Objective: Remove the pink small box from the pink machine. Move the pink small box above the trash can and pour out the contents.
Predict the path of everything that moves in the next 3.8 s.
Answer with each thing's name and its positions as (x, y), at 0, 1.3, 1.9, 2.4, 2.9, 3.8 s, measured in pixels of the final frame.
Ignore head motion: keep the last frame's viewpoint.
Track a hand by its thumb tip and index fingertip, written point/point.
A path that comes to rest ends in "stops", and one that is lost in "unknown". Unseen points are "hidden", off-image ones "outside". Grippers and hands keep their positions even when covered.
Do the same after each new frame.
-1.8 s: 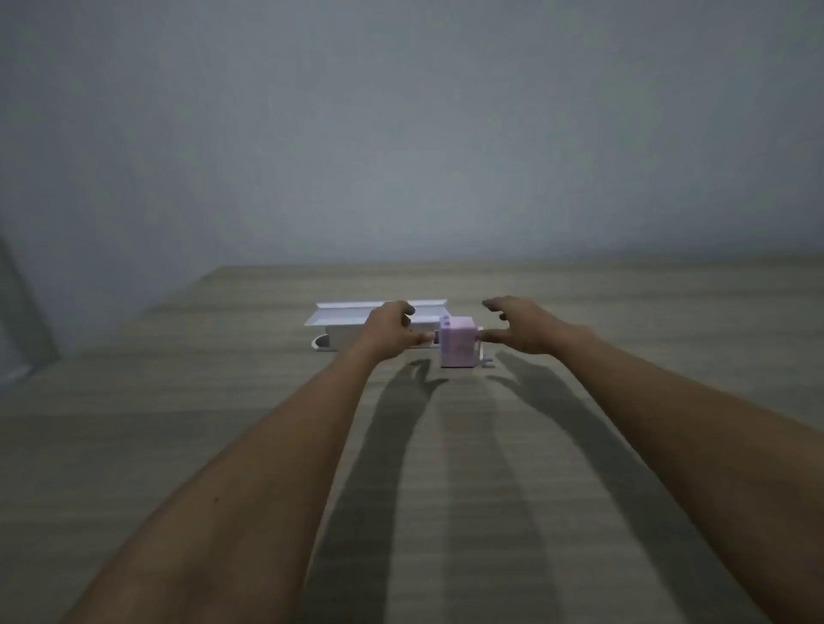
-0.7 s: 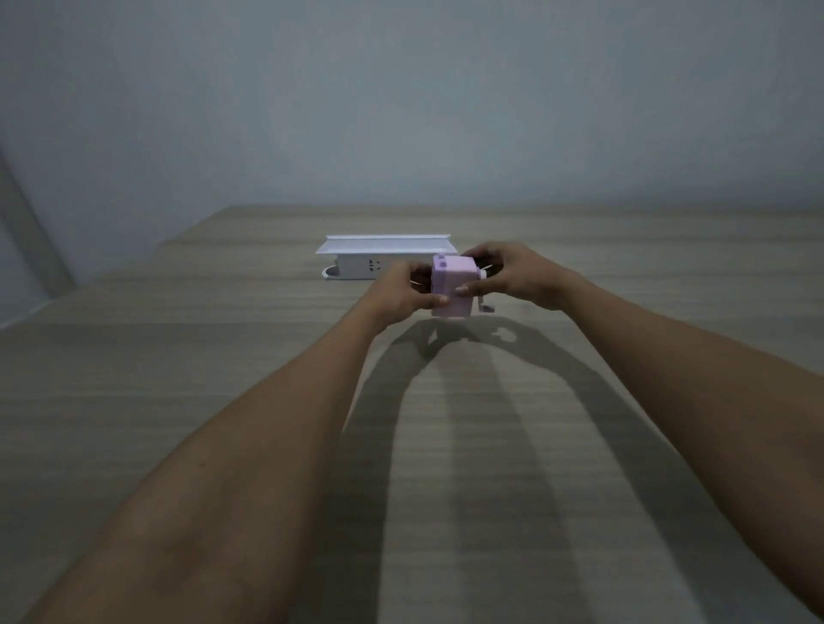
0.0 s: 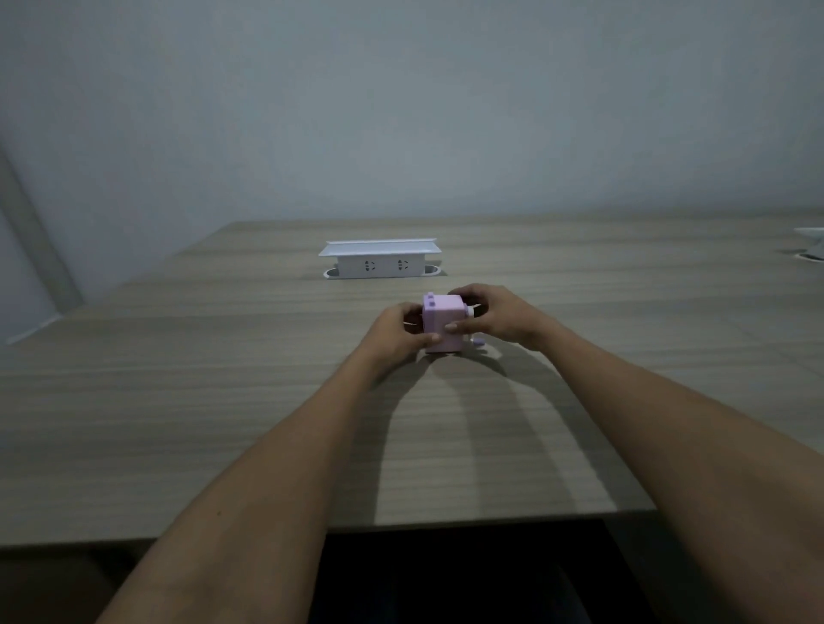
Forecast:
small translucent pink box: hidden (388, 319) (503, 291) (744, 329) outside outside
left hand: (438, 342)/(430, 315) (379, 337)/(367, 307) (498, 311)/(477, 274) (738, 352)/(698, 305) outside outside
right hand: (451, 332)/(451, 299) (457, 338)/(461, 301) (526, 310)/(518, 288) (781, 356)/(763, 321) outside outside

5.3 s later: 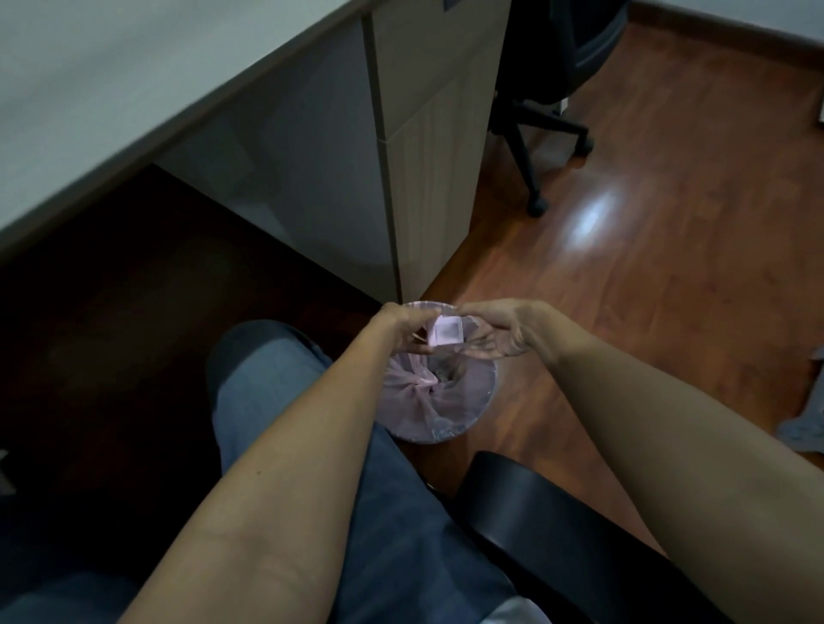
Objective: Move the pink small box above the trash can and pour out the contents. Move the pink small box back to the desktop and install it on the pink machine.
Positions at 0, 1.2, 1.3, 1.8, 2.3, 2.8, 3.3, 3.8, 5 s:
small translucent pink box: (447, 332) (434, 128) (424, 76) outside hidden hidden outside outside hidden
left hand: (443, 312)/(431, 323) (432, 153)/(404, 108) (415, 104)/(386, 58) outside unknown
right hand: (444, 311)/(457, 329) (454, 155)/(442, 127) (448, 104)/(433, 72) outside unknown

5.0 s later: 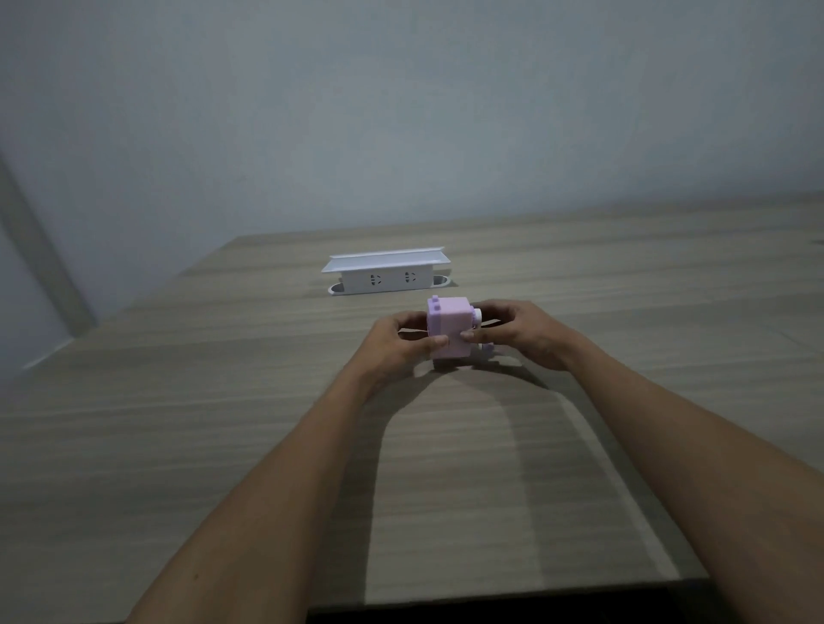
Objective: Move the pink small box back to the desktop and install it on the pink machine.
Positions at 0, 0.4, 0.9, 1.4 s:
pink pencil sharpener machine: (451, 327) (448, 285) (449, 275) (449, 278)
left hand: (445, 342)/(440, 318) (441, 299)/(436, 279) (444, 285)/(438, 270) (437, 292)/(418, 275)
right hand: (468, 340)/(459, 314) (460, 298)/(456, 277) (459, 283)/(459, 264) (460, 291)/(468, 268)

